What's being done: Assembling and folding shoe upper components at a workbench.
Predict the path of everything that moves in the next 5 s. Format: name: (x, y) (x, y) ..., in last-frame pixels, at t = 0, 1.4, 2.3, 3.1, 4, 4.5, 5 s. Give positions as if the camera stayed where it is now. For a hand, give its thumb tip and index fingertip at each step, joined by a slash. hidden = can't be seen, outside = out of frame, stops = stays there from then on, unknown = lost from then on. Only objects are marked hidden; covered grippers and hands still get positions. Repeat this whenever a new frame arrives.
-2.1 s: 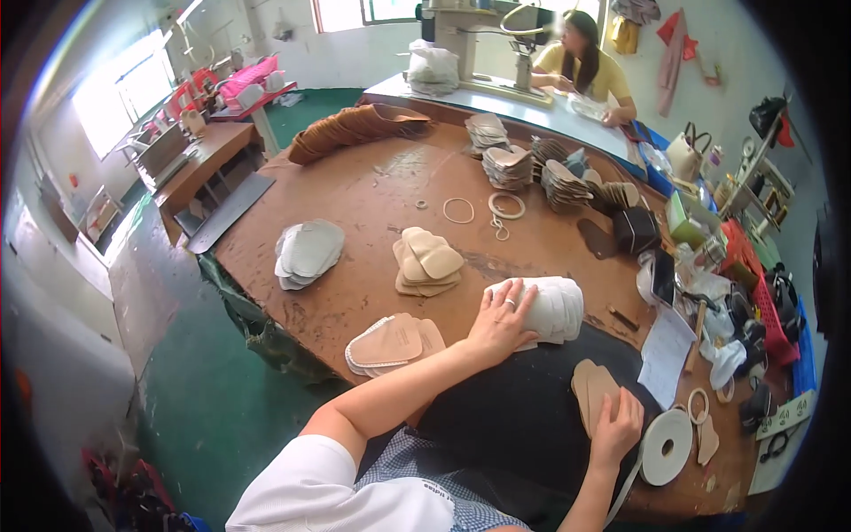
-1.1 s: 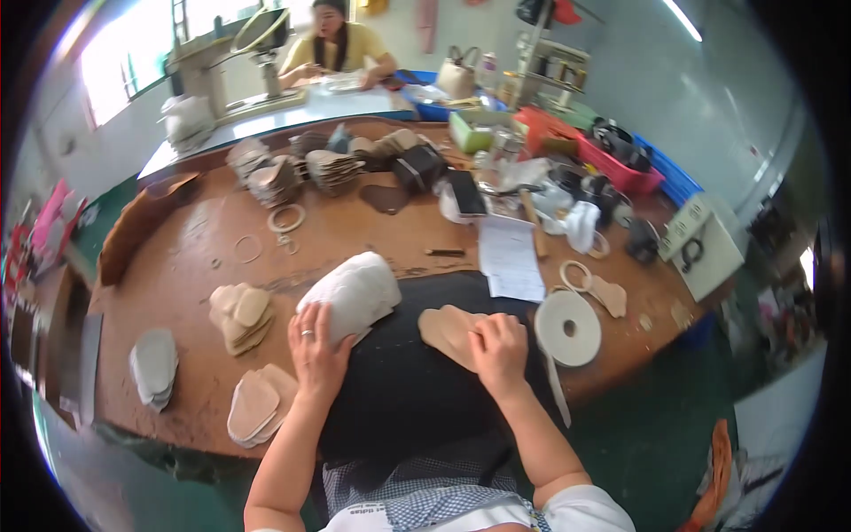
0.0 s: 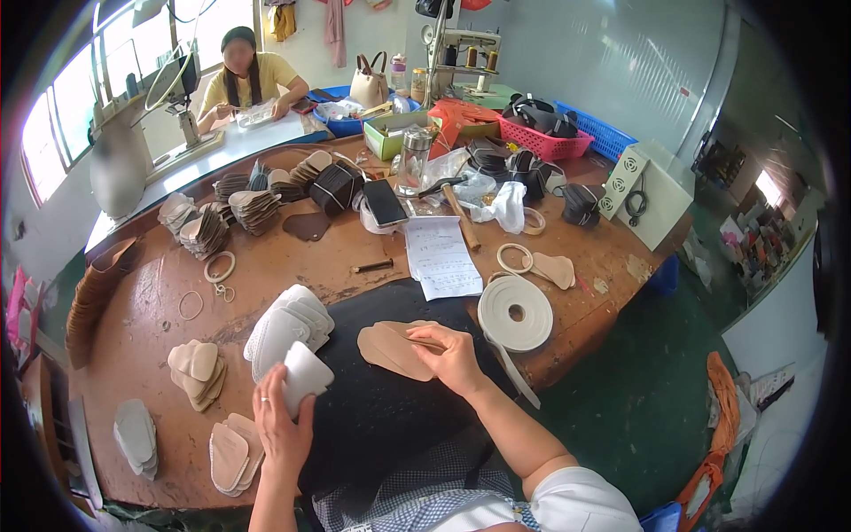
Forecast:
white stitched shoe upper piece: (303, 376) (342, 421) (328, 421) (345, 432) (346, 432) (328, 420) (328, 422)
tan lining piece: (403, 347) (400, 378) (342, 435) (393, 350) (391, 354) (342, 435) (341, 435)
left hand: (305, 402)/(280, 369) (348, 446)/(327, 412) (335, 480)/(326, 459) (323, 478)/(320, 462) (330, 471)/(329, 459) (334, 475)/(328, 458) (336, 479)/(330, 460)
right hand: (415, 346)/(410, 336) (407, 379)/(395, 374) (349, 421)/(347, 412) (419, 340)/(420, 310) (408, 358)/(408, 340) (350, 424)/(348, 413) (351, 422)/(349, 411)

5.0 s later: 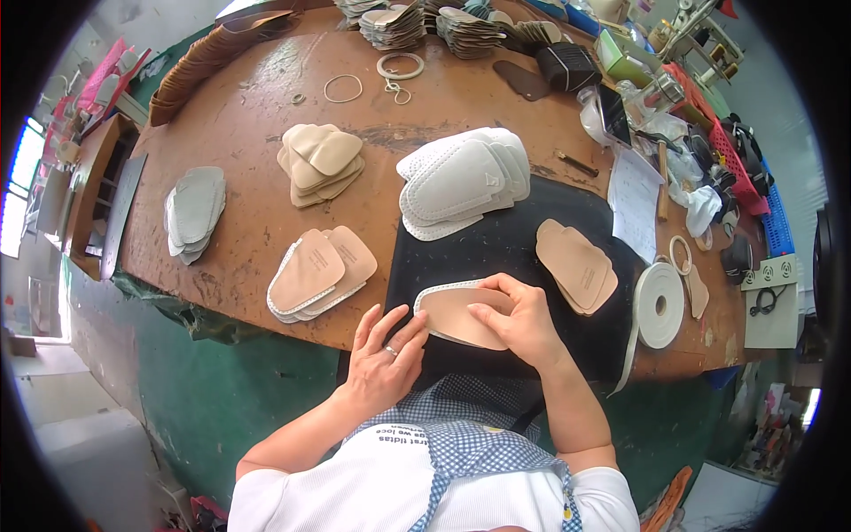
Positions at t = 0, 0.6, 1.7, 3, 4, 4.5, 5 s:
tan lining piece: (465, 317) (475, 317) (334, 273) (334, 273) hidden hidden hidden
white stitched shoe upper piece: (452, 184) (452, 184) (457, 187) (451, 294) (344, 280) hidden hidden
tan lining piece: hidden hidden (568, 264) (470, 323) (352, 274) (327, 276) (327, 276)
white stitched shoe upper piece: hidden hidden hidden (445, 190) (445, 190) (438, 177) (465, 301)
tan lining piece: hidden hidden hidden hidden hidden (565, 265) (552, 286)
left hand: (413, 352)/(424, 332) (480, 363)/(476, 285) (431, 217)/(431, 198) (417, 361)/(430, 337) (327, 270)/(322, 247) (423, 216)/(433, 180) (428, 319)/(441, 311)
right hand: (476, 305)/(478, 292) (490, 305)/(502, 302) (577, 268)/(602, 251) (476, 312)/(488, 304) (555, 277)/(564, 275) (577, 272)/(586, 269) (572, 286)/(569, 271)

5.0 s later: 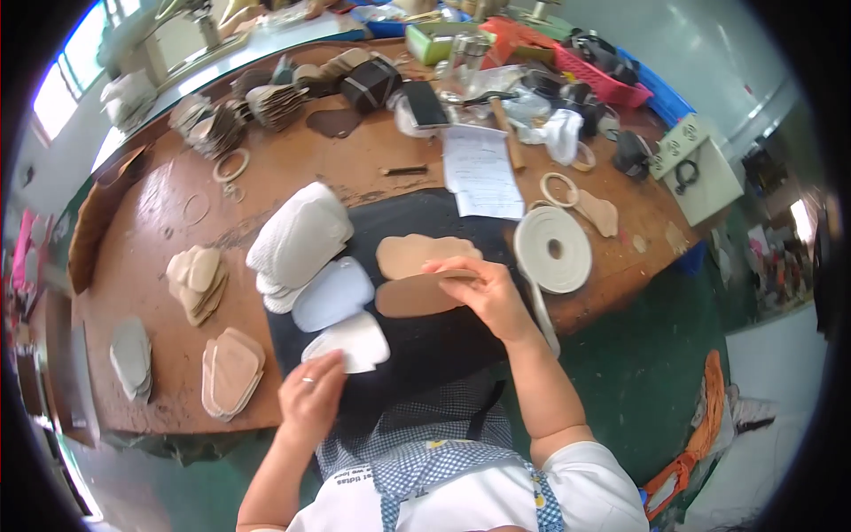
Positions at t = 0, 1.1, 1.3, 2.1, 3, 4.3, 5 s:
white stitched shoe upper piece: (348, 343) (329, 337) (333, 338) (354, 355) (227, 373) hidden hidden
tan lining piece: (422, 294) (359, 350) (358, 349) (362, 359) (234, 367) stops
white upper piece with blue-grey back: (332, 294) (332, 294) (332, 294) (342, 294) (362, 304) (383, 344) (352, 339)
tan lining piece: hidden hidden hidden (431, 267) (423, 266) (437, 255) (388, 351)
left hand: (331, 370)/(334, 360) (331, 400)/(329, 382) (337, 389)/(330, 371) (316, 313)/(299, 291) (220, 359)/(216, 345) (384, 363)/(365, 337) (358, 403)/(355, 383)
right hand: (443, 284)/(431, 272) (371, 337)/(372, 321) (384, 331)/(387, 312) (378, 345)/(377, 323) (440, 272)/(452, 248) (466, 256)/(470, 248) (385, 342)/(381, 326)

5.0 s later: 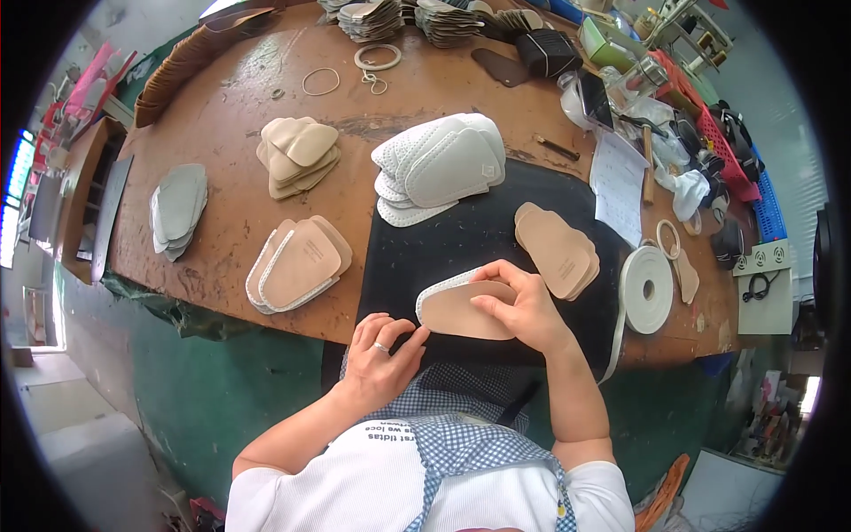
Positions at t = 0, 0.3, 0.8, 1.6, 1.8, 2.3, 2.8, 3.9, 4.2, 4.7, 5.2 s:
white upper piece with blue-grey back: (445, 285) (443, 284) (460, 292) (277, 257) (277, 257) hidden hidden hidden hidden hidden hidden
tan lining piece: (465, 310) (461, 307) (463, 303) (270, 257) stops
white stitched shoe upper piece: hidden hidden hidden (438, 162) (438, 162) (423, 155) (445, 207) (456, 298) (446, 306) (451, 298) (451, 298)
tan lining piece: hidden hidden hidden (555, 249) (555, 249) (555, 249) (553, 252) (561, 268) (489, 282) (553, 253) (557, 253)
left hand: (413, 350)/(425, 329) (407, 352)/(421, 331) (418, 338)/(430, 321) (259, 244)/(242, 214) (375, 209)/(360, 145) (407, 220)/(417, 178) (395, 241)/(399, 214) (425, 351)/(435, 307) (407, 344)/(414, 320) (404, 334)/(415, 317) (396, 332)/(406, 318)
right hand: (475, 301)/(476, 283) (469, 298)/(471, 282) (491, 284)/(496, 264) (544, 256)/(567, 238) (544, 256)/(568, 241) (548, 254)/(569, 247) (552, 255)/(571, 248) (569, 263)/(577, 244) (500, 273)/(501, 257) (555, 265)/(574, 245) (554, 263)/(569, 252)

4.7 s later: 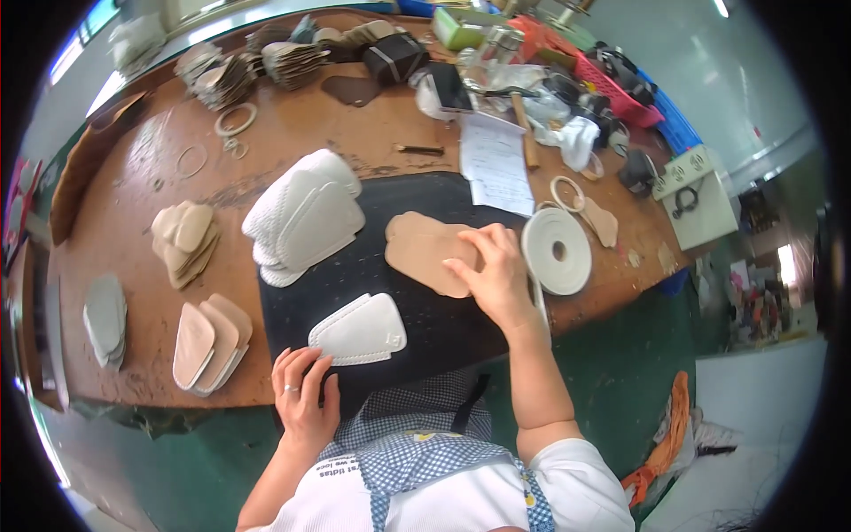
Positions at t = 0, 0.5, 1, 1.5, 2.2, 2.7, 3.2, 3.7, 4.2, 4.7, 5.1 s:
white stitched shoe upper piece: (359, 331) (359, 331) (359, 331) (337, 317) (344, 313) (348, 308) (344, 316) (348, 320) (367, 315) (206, 332) (206, 332)
tan lining piece: (436, 255) (436, 255) (433, 317) (357, 340) (363, 333) (354, 334) (356, 339) (361, 346) (361, 348) (205, 329) (205, 329)
tan lining piece: hidden hidden hidden hidden hidden hidden hidden hidden hidden (374, 351) (425, 317)
left hand: (327, 377)/(328, 360) (320, 377)/(323, 362) (329, 378)/(331, 362) (331, 384)/(330, 364) (337, 382)/(333, 358) (353, 343)/(331, 307) (328, 319)/(334, 316) (333, 320)/(339, 312) (350, 315)/(343, 315) (192, 308)/(180, 299) (298, 255)/(289, 232)
right hand: (450, 263)/(463, 237) (448, 262)/(457, 247) (442, 308)/(456, 300) (361, 325)/(366, 307) (385, 313)/(390, 289) (377, 339)/(369, 312) (368, 330)/(358, 311) (369, 336)/(368, 316) (376, 338)/(377, 323) (391, 350)/(396, 345) (451, 306)/(459, 297)

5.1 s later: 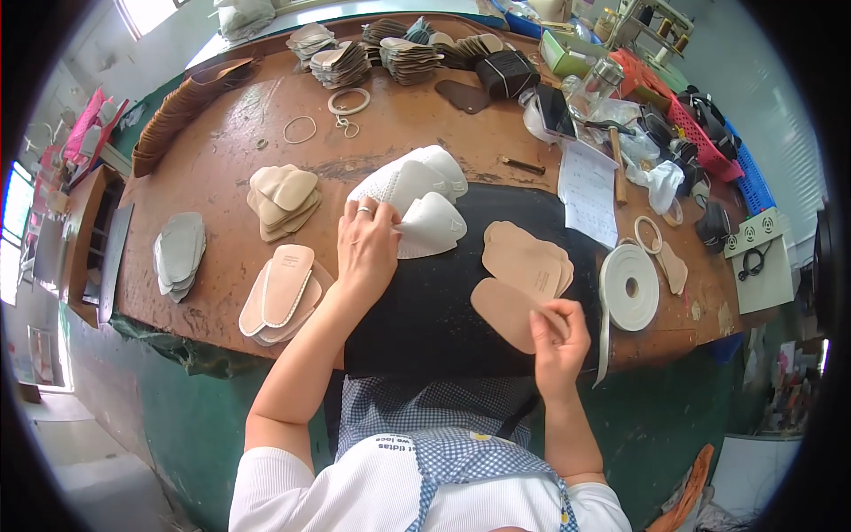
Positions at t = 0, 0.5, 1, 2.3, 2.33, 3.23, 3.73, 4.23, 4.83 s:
white stitched shoe upper piece: (428, 226) (427, 326) (416, 301) (277, 289) stops
tan lining piece: (515, 314) (467, 301) (438, 325) (276, 288) stops
white stitched shoe upper piece: hidden (406, 199) (406, 199) (406, 199) (406, 199) (441, 319) (419, 330) (433, 324) (438, 328)
tan lining piece: (524, 262) (524, 262) (524, 262) (520, 264) (520, 265) (524, 271) (442, 319) (448, 287) (452, 292)
left hand: (396, 237)/(393, 213) (397, 314)/(395, 288) (392, 359)/(400, 336) (264, 272)/(253, 253) (271, 270)/(257, 246) (409, 358)/(432, 333) (390, 364)/(401, 345) (459, 374)/(455, 326) (440, 377)/(437, 326)
right hand: (531, 314)/(540, 307) (484, 290)/(491, 280) (446, 314)/(455, 306) (533, 273)/(546, 259) (535, 275)/(550, 259) (537, 278)/(548, 270) (452, 312)/(458, 302) (468, 278)/(470, 274) (470, 279)/(474, 273)

